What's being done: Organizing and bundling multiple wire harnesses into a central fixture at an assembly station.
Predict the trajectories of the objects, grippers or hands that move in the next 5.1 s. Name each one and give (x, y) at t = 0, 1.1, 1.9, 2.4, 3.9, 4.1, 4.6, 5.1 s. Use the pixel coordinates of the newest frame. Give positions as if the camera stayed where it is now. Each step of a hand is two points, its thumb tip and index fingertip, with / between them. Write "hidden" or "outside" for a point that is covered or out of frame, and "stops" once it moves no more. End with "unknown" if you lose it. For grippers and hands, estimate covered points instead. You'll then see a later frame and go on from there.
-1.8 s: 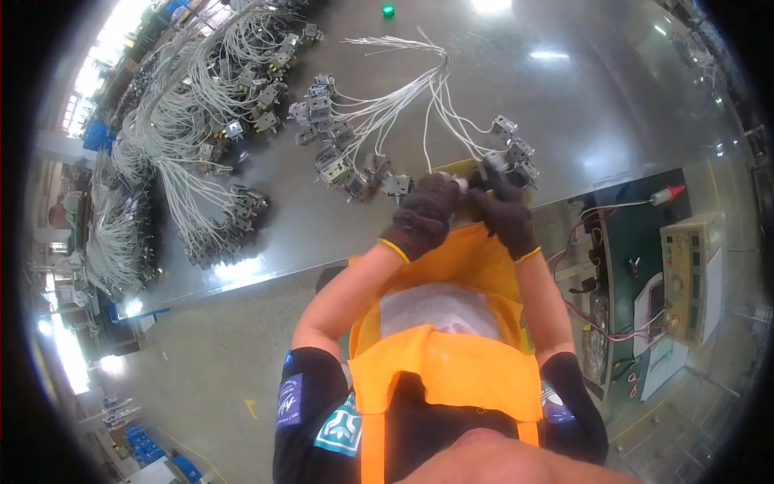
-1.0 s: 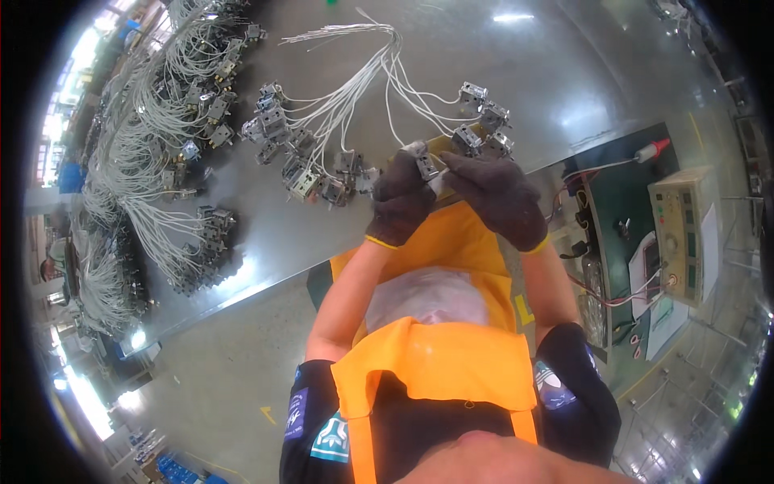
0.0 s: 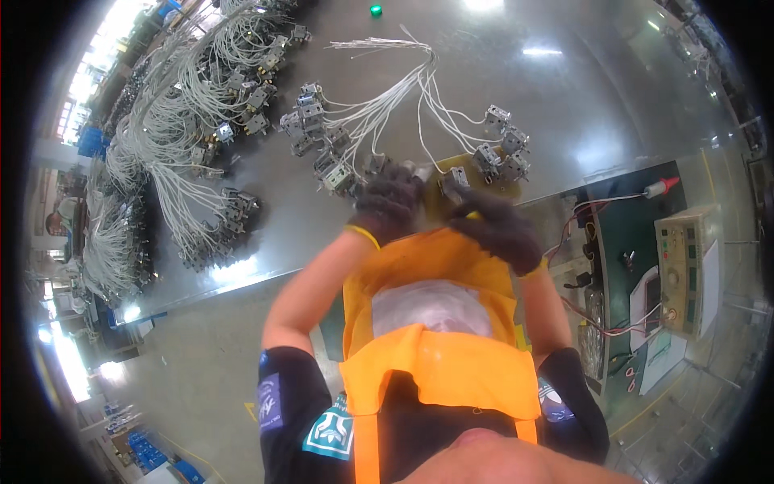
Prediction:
tied bundle of white wires with metal switch ends: (408, 119) (418, 117) (419, 119) (420, 117) (425, 128) stops
small yellow-handled screwdriver: (469, 214) (484, 170) hidden hidden (500, 159) (483, 176) stops
left hand: (424, 193)/(430, 161) (468, 191)/(452, 159) (475, 192)/(464, 172) (472, 197)/(463, 168) (463, 184)/(444, 155) (463, 183)/(439, 158) (462, 182)/(454, 171) (465, 185)/(459, 159)
right hand: (457, 213)/(452, 187) (489, 186)/(484, 169) (470, 191)/(470, 184) (475, 204)/(474, 196) (503, 170)/(499, 156) (490, 190)/(483, 173) (469, 195)/(474, 192) (471, 190)/(474, 188)

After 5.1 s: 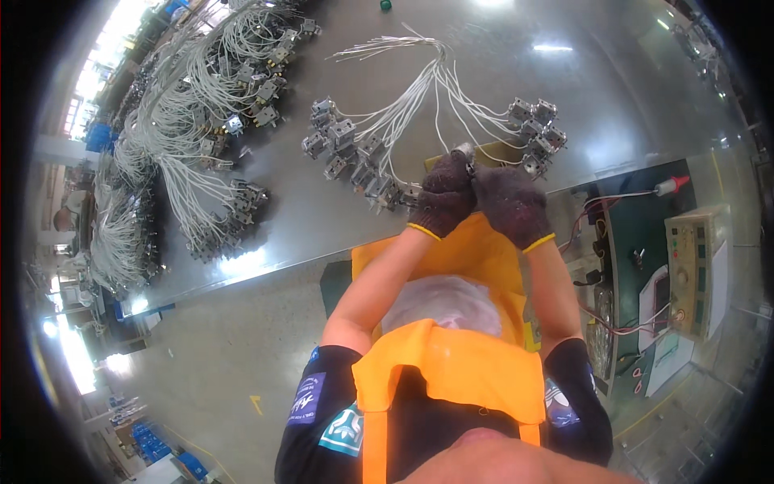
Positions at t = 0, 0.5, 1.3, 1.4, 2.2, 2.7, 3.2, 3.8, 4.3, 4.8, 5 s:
tied bundle of white wires with metal switch ends: (433, 121) (431, 117) (432, 109) (430, 106) (430, 105) (428, 100) (430, 97) (425, 95) (426, 121) stops
small yellow-handled screwdriver: (489, 170) (488, 172) (512, 158) (510, 157) hidden hidden hidden (510, 175) (504, 172) (508, 169) (509, 168)
left hand: (474, 178)/(468, 152) (412, 208)/(426, 182) (452, 201)/(444, 164) (443, 181)/(437, 152) (480, 181)/(474, 162) (477, 185)/(469, 165) (382, 132)/(380, 113) (446, 151)/(437, 114) (476, 180)/(449, 142) (474, 181)/(468, 155) (476, 178)/(470, 155)
right hand: (480, 182)/(483, 181) (470, 176)/(478, 147) (499, 159)/(498, 132) (498, 160)/(498, 136) (480, 183)/(485, 183) (476, 193)/(480, 189) (456, 188)/(459, 160) (496, 183)/(491, 162) (506, 191)/(501, 170) (480, 185)/(482, 181) (478, 184)/(484, 181)

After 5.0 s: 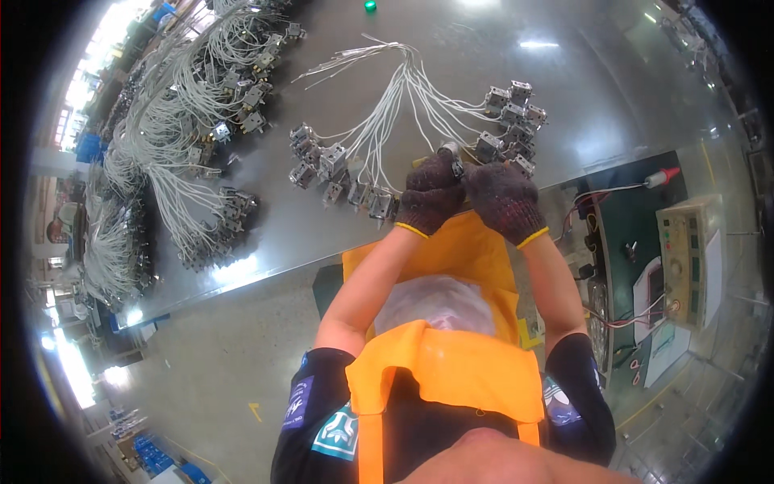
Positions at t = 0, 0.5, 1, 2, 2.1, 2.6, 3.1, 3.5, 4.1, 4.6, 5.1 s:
tied bundle of white wires with metal switch ends: (411, 123) (412, 120) (433, 103) (426, 107) (428, 106) (424, 103) (431, 98) (429, 100) (427, 107) (422, 103) (420, 100)
small yellow-handled screwdriver: (499, 166) (502, 163) (523, 157) hidden hidden hidden (488, 175) (509, 163) (471, 172) (473, 175) (475, 178)
left hand: (466, 177)/(458, 154) (447, 208)/(440, 173) (429, 189)/(431, 156) (466, 183)/(454, 159) (470, 182)/(458, 161) (465, 179)/(455, 159) (385, 176)/(401, 150) (434, 168)/(421, 148) (468, 181)/(450, 151) (467, 181)/(459, 154) (411, 174)/(404, 160)
right hand: (468, 183)/(473, 180) (479, 159)/(482, 139) (505, 155)/(513, 133) (465, 190)/(467, 185) (468, 185)/(471, 181) (466, 185)/(470, 184) (461, 186)/(461, 164) (497, 161)/(492, 152) (479, 189)/(476, 173) (472, 188)/(469, 182) (457, 179)/(460, 156)

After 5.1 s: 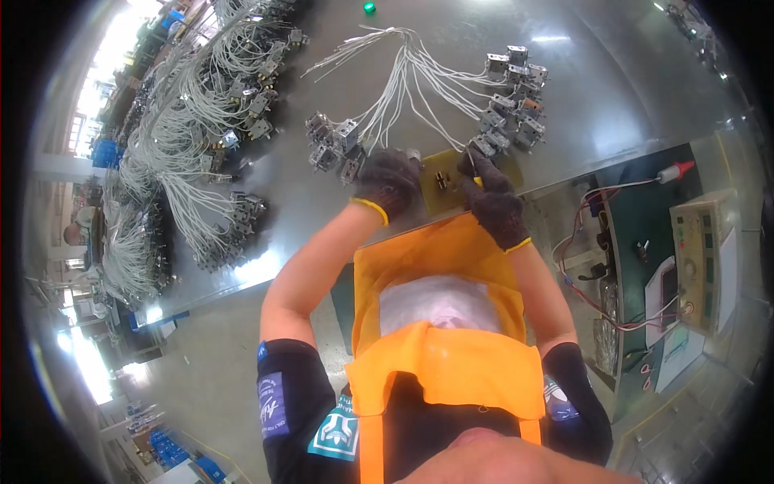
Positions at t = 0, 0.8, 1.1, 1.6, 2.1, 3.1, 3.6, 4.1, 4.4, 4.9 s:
tied bundle of white wires with metal switch ends: (418, 102) (412, 110) (409, 110) (406, 117) (408, 113) (411, 117) (406, 118) (409, 114) (409, 113) (420, 101)
small yellow-handled screwdriver: (476, 178) (490, 167) (479, 155) (462, 176) (466, 170) (474, 160) (471, 164) (469, 167) (467, 169) (475, 158)
left hand: (413, 176)/(406, 162) (460, 179)/(445, 147) (453, 179)/(435, 150) (463, 180)/(452, 162) (467, 176)/(458, 157) (452, 178)/(435, 150) (466, 182)/(456, 162) (469, 180)/(458, 161) (454, 187)/(445, 158) (373, 168)/(359, 129)
right hand: (458, 179)/(461, 156) (479, 170)/(474, 149) (484, 170)/(476, 152) (464, 188)/(465, 175) (473, 188)/(475, 186) (480, 171)/(473, 158) (465, 188)/(462, 170) (475, 188)/(474, 183) (466, 196)/(472, 187) (460, 159)/(471, 139)

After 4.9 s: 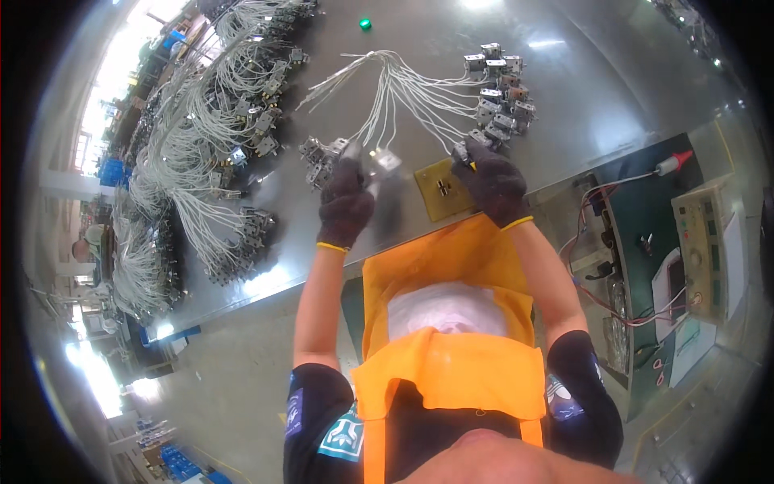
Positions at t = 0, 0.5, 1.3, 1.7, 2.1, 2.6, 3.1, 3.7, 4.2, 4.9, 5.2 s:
tied bundle of white wires with metal switch ends: (414, 111) (409, 111) (419, 111) (411, 118) (406, 118) (404, 118) (405, 114) (406, 112) (418, 121) (411, 127) (411, 122)
small yellow-handled screwdriver: (472, 163) (477, 166) (503, 152) hidden hidden hidden (467, 181) (444, 187) (485, 162) hidden hidden
left hand: (374, 179)/(357, 143) (365, 185)/(353, 155) (414, 188)/(412, 156) (440, 192)/(428, 161) (461, 193)/(447, 159) (473, 194)/(454, 158) (441, 193)/(448, 157) (430, 191)/(429, 153) (448, 186)/(430, 158) (465, 185)/(457, 166) (472, 187)/(460, 164)
right hand: (456, 166)/(467, 146) (460, 169)/(470, 148) (484, 152)/(492, 134) (487, 179)/(489, 158) (460, 194)/(458, 179) (470, 193)/(470, 186) (468, 194)/(461, 173) (430, 191)/(423, 167) (480, 177)/(472, 160) (473, 192)/(475, 192) (475, 192)/(477, 194)

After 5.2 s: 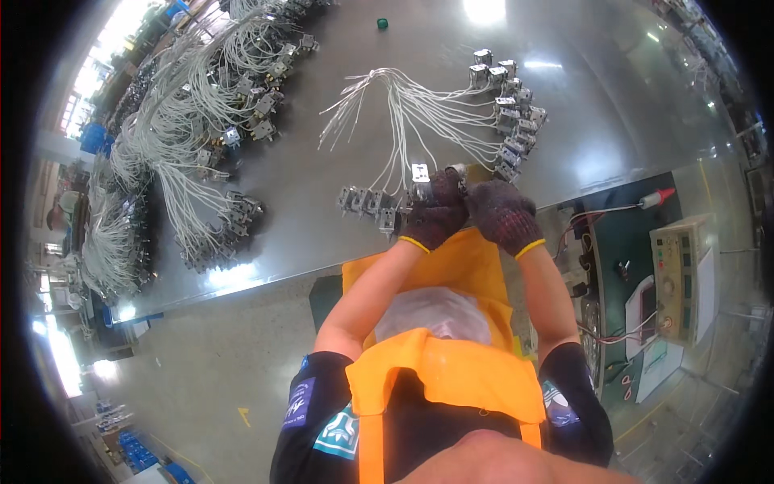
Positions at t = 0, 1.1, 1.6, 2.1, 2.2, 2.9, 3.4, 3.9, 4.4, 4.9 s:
left hand: (470, 200)/(461, 176) (477, 220)/(471, 179) (450, 175)/(440, 139) (438, 198)/(429, 178) (449, 189)/(434, 164) (464, 192)/(459, 174) (467, 191)/(466, 181) (473, 190)/(471, 177) (465, 191)/(461, 185) (474, 192)/(467, 171)
right hand: (476, 206)/(476, 207) (487, 214)/(484, 209) (414, 225)/(408, 200) (486, 176)/(483, 149) (484, 183)/(480, 162) (465, 198)/(471, 199) (472, 200)/(477, 203) (470, 200)/(475, 200) (480, 200)/(480, 203) (468, 198)/(482, 199)

